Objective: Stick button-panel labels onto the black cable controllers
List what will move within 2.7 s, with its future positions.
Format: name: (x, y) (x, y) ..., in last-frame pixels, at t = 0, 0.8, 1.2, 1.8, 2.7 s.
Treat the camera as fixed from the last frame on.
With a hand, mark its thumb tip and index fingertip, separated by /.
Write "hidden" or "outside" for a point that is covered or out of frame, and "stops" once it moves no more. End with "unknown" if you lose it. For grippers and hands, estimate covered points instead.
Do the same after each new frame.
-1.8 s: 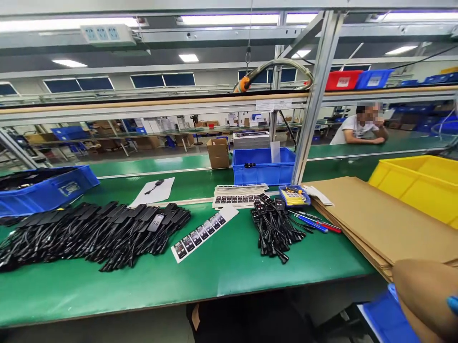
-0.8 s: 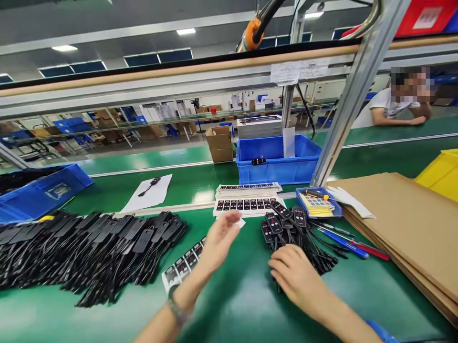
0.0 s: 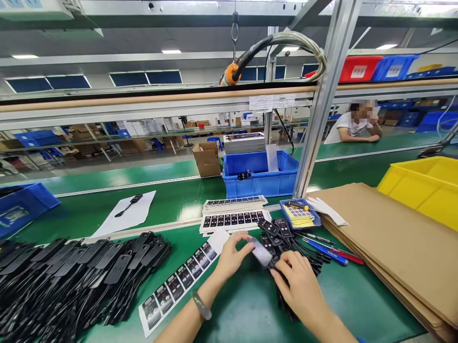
bunch of labeled black cable controllers: (263, 255) (245, 307) (247, 316) (247, 316) (251, 306)
left hand: (253, 240)/(248, 239) (243, 327)/(242, 277) (243, 336)/(248, 289) outside/(254, 300) outside/(252, 284)
right hand: (279, 270)/(278, 272) (279, 305)/(278, 310) (276, 269)/(283, 275) (281, 287)/(285, 283) (282, 298)/(280, 301)

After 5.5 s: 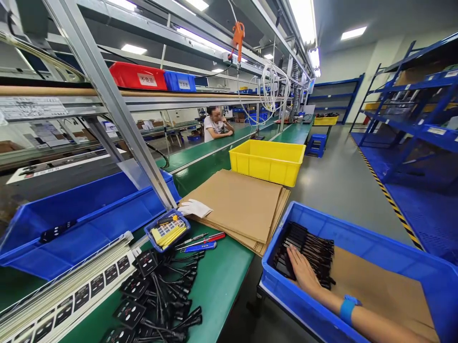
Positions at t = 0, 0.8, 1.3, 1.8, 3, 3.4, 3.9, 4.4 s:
bunch of labeled black cable controllers: hidden (127, 335) outside outside outside outside outside outside

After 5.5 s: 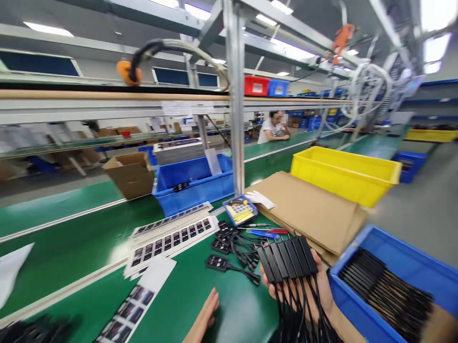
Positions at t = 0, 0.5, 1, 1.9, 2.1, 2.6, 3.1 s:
bunch of labeled black cable controllers: (288, 262) (386, 289) (355, 293) (352, 322) (351, 320) outside outside
right hand: (311, 250)/(269, 261) (378, 299)/(374, 260) (348, 304)/(342, 270) outside/(336, 289) (366, 335)/(339, 284) outside outside

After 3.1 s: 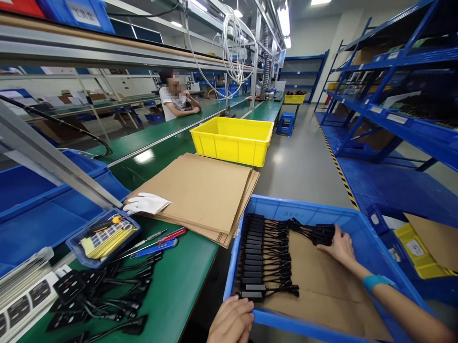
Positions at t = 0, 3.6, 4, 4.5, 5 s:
bunch of labeled black cable controllers: (84, 300) outside outside outside outside
left hand: (249, 322)/(254, 320) outside outside outside outside
right hand: (318, 244)/(338, 225) (113, 328)/(129, 315) outside (119, 289)/(129, 281) outside

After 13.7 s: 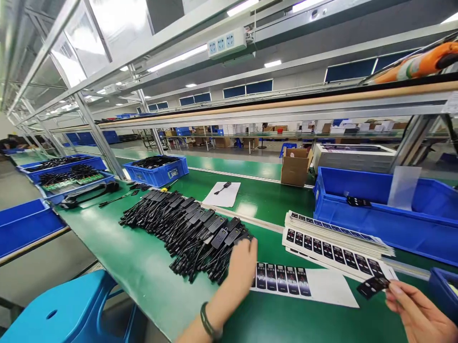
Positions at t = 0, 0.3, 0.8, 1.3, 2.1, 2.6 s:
black button-panel label: (373, 286) (367, 298) (360, 312) (341, 319) (343, 323) (343, 323)
black cable controller: hidden (245, 237) (320, 297) (340, 320) stops
left hand: (256, 259)/(254, 242) (251, 244)/(241, 238) (338, 302)/(324, 299) outside/(336, 311) (362, 340)/(340, 312) (358, 342)/(342, 315)
right hand: (387, 294)/(386, 284) (385, 300)/(379, 292) (369, 298)/(363, 302) (345, 306)/(343, 313) (347, 310)/(345, 317) (346, 310)/(345, 317)

